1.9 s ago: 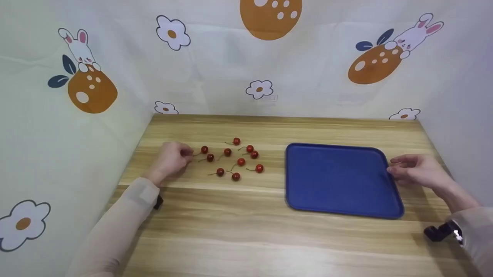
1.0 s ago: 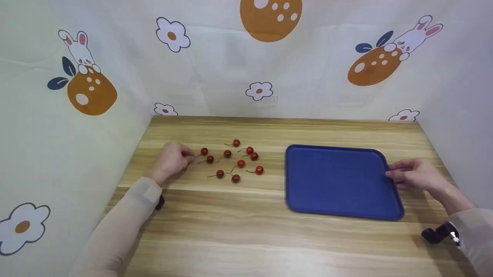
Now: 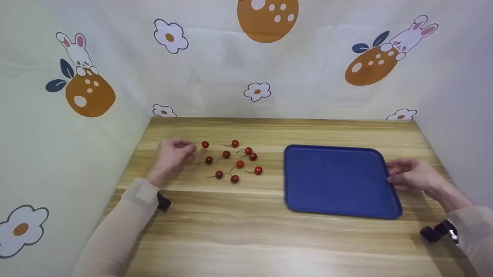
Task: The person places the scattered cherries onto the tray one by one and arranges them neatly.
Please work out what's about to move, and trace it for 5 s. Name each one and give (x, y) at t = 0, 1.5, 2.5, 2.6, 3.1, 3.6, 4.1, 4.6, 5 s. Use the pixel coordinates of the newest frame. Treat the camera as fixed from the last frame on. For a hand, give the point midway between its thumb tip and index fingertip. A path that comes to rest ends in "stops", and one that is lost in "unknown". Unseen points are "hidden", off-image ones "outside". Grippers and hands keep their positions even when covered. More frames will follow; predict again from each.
red cherry with stem: (205, 145) (272, 139) (334, 145) (338, 145) (360, 149) (367, 153) (366, 158) stops
left hand: (192, 149) (259, 142) (321, 146) (325, 147) (347, 149) (355, 152) (356, 158) stops

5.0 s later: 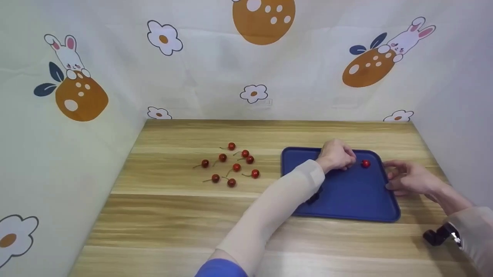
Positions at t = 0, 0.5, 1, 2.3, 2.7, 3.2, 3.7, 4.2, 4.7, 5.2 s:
red cherry with stem: (205, 163) (205, 163) (205, 163) (205, 163) (205, 163) (205, 163) (205, 163) (205, 163) (204, 164) (197, 156)
left hand: (351, 163) (349, 163) (346, 159) (300, 160) (277, 156) (244, 155) (206, 159) (193, 170) stops

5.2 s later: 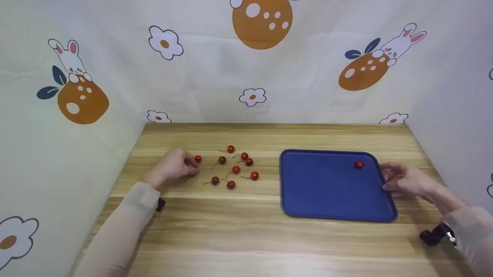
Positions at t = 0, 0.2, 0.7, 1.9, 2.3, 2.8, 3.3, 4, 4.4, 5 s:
red cherry with stem: (197, 158) (198, 159) (207, 160) (270, 146) (303, 150) (337, 160) (363, 168) (361, 182) stops
left hand: (195, 172) (196, 170) (197, 163) (259, 147) (293, 152) (327, 159) (355, 167) (354, 180) stops

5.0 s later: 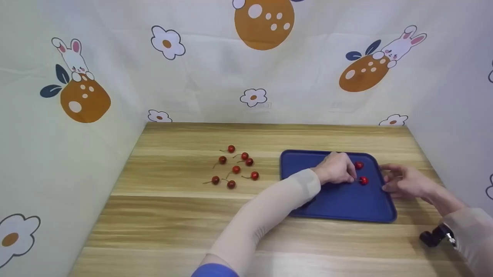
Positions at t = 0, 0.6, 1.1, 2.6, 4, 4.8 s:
red cherry with stem: (231, 148) (231, 148) (231, 148) hidden (231, 148) (244, 144)
left hand: (351, 183) (351, 183) (350, 179) (252, 154) (225, 154) (238, 149)

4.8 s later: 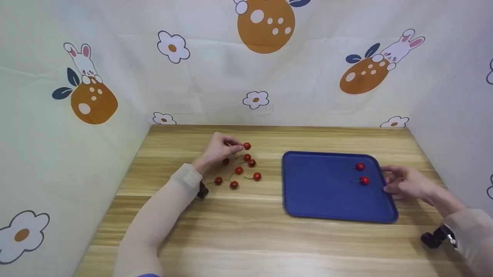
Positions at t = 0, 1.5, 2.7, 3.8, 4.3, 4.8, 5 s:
red cherry with stem: (246, 145) (320, 172) (364, 193) stops
left hand: (240, 150) (312, 174) (355, 194) (357, 198) (358, 197) (344, 194) (334, 188)

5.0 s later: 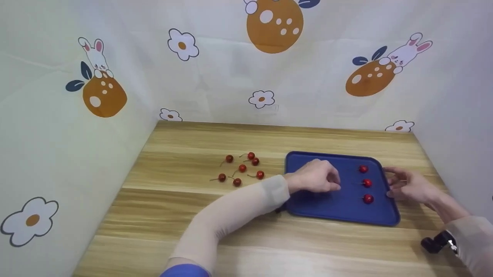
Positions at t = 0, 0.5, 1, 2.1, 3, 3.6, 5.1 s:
red cherry with stem: (222, 178) (222, 178) (222, 178) (222, 178) (222, 177) (223, 174) (260, 155)
left hand: (336, 189) (307, 175) (275, 168) (210, 177) (210, 182) (210, 176) (248, 162)

